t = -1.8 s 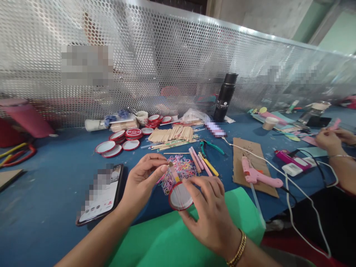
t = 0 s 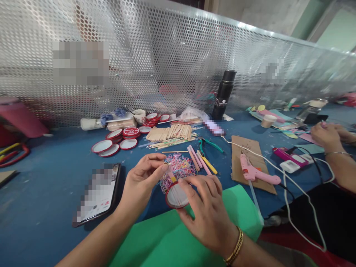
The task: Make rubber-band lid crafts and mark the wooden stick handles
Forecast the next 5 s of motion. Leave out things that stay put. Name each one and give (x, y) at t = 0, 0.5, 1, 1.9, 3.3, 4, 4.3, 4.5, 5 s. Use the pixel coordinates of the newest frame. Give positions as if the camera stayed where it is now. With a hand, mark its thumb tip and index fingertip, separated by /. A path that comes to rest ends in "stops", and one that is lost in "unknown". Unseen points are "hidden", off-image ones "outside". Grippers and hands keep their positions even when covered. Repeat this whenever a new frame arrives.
red-rimmed lid with wooden stick handle: (177, 195) (178, 195) (177, 191) (131, 171) (134, 167) stops
left hand: (167, 166)/(166, 169) (168, 166)/(166, 170) (158, 180)/(152, 156) outside/(191, 244) (203, 226)/(194, 233) (201, 218)/(195, 227) stops
right hand: (183, 203)/(178, 181) (183, 203)/(178, 181) (179, 204)/(180, 174) (125, 187)/(135, 164) (207, 182)/(208, 179) (206, 146)/(209, 146) (206, 176)/(199, 155) (209, 180)/(201, 158) (208, 180)/(198, 155)

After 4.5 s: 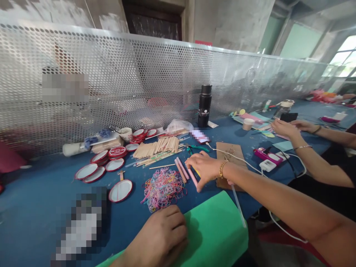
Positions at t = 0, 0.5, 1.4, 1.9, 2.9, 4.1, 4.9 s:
red lid with white inside: (117, 151) (117, 151) (117, 151) (117, 151) (117, 151) (117, 151) (142, 166)
left hand: (187, 233)/(184, 247) (188, 235)/(184, 245) (189, 241)/(182, 249) (190, 240)/(184, 248) (195, 246)/(185, 250) (212, 245)/(200, 242) (214, 243)/(203, 237)
right hand: (198, 192)/(189, 170) (196, 192)/(186, 168) (190, 175)/(183, 171) (197, 188)/(184, 179) (186, 214)/(174, 213) (131, 154)/(132, 149) (148, 163)/(150, 166)

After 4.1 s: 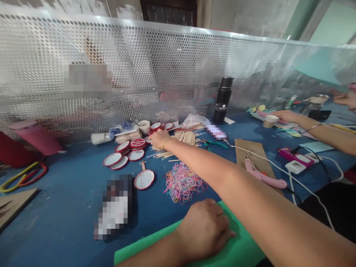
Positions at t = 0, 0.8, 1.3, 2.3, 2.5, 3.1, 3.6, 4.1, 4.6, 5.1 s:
red lid with white inside: (138, 142) (165, 156) (204, 191) (207, 206) (207, 207) (193, 191) (184, 182) (182, 180) (184, 180) (179, 176)
small yellow rubber band: hidden hidden hidden hidden hidden (199, 165) (190, 175) (187, 174) (188, 178) (187, 173)
left hand: (235, 238)/(222, 233) (240, 236)/(227, 229) (208, 182)/(205, 179) (212, 198)/(205, 181) (209, 199)/(208, 185) (197, 189)/(199, 190) (193, 178)/(189, 183) (186, 177)/(186, 183) (187, 180)/(188, 185) (186, 175)/(185, 173)
right hand: (150, 145)/(151, 140) (171, 153)/(173, 156) (213, 204)/(208, 204) (207, 173)/(202, 171) (205, 173)/(202, 172) (202, 164)/(202, 168) (195, 172)/(195, 176) (192, 173)/(187, 167) (193, 176)/(189, 179) (198, 180)/(189, 177)

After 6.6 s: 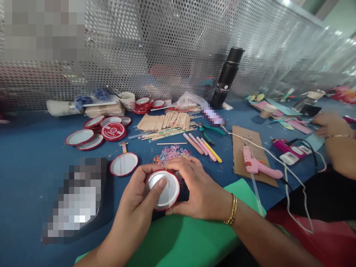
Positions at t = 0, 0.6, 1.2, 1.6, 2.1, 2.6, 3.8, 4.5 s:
red lid with white inside: (163, 189) (160, 186) (160, 187) (159, 200) (160, 182) (158, 164) (164, 152) (162, 150)
small yellow rubber band: (167, 180) (163, 183) (163, 184) (164, 178) (184, 159) hidden hidden hidden
left hand: (166, 177)/(161, 173) (163, 172)/(158, 170) (163, 172)/(160, 170) (166, 180)/(159, 181) (159, 167)/(158, 162) (167, 172)/(152, 151) (173, 159)/(159, 137) (170, 158)/(160, 137)
right hand: (164, 220)/(163, 171) (164, 204)/(161, 168) (169, 204)/(162, 170) (167, 201)/(167, 179) (192, 157)/(187, 159) (193, 158)/(188, 157) (189, 147)/(185, 149) (183, 148)/(183, 151)

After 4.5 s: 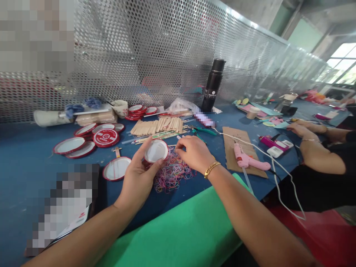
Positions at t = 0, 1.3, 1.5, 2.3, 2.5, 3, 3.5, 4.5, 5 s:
red lid with white inside: (156, 151) (154, 150) (153, 154) (156, 157) (157, 157) (160, 159) (163, 162) (159, 160) (154, 158)
small pale rubber band: (175, 149) (164, 156) (163, 161) (165, 152) (162, 155) (162, 158) (165, 161) (162, 159) (157, 157)
left hand: (164, 158)/(154, 139) (162, 156)/(164, 159) (158, 157)/(159, 164) unknown
right hand: (178, 149)/(177, 152) (164, 158)/(167, 158) (166, 163)/(168, 162) (168, 161)/(165, 126) (163, 182)/(157, 137) (164, 184)/(161, 149) (163, 186)/(163, 151) (162, 180)/(160, 151) (162, 153)/(168, 149)

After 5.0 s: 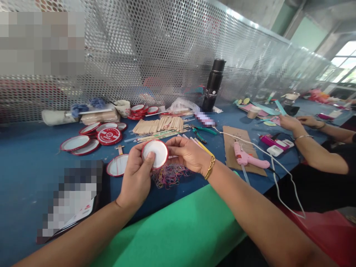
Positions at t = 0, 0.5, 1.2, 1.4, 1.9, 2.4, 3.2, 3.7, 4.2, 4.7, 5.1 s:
red lid with white inside: (155, 154) (159, 153) (161, 155) (162, 155) (163, 156) (163, 156) (163, 157) (164, 157) (166, 158) (161, 150) (163, 150)
small pale rubber band: (158, 154) (162, 152) (163, 154) (163, 154) (164, 155) (165, 155) (164, 157) (165, 156) (166, 158) hidden hidden
left hand: (155, 151)/(154, 146) (161, 153)/(155, 139) (172, 163)/(159, 142) (172, 163)/(160, 143) (172, 164)/(161, 144) stops
right hand: (162, 150)/(168, 147) (167, 147)/(161, 142) (170, 149)/(164, 145) (170, 148)/(164, 145) (171, 148)/(166, 146) (170, 146)/(166, 147) (168, 146)/(166, 149) (170, 149)/(166, 148) (171, 149)/(167, 150) (170, 146)/(160, 143) (162, 154)/(161, 149)

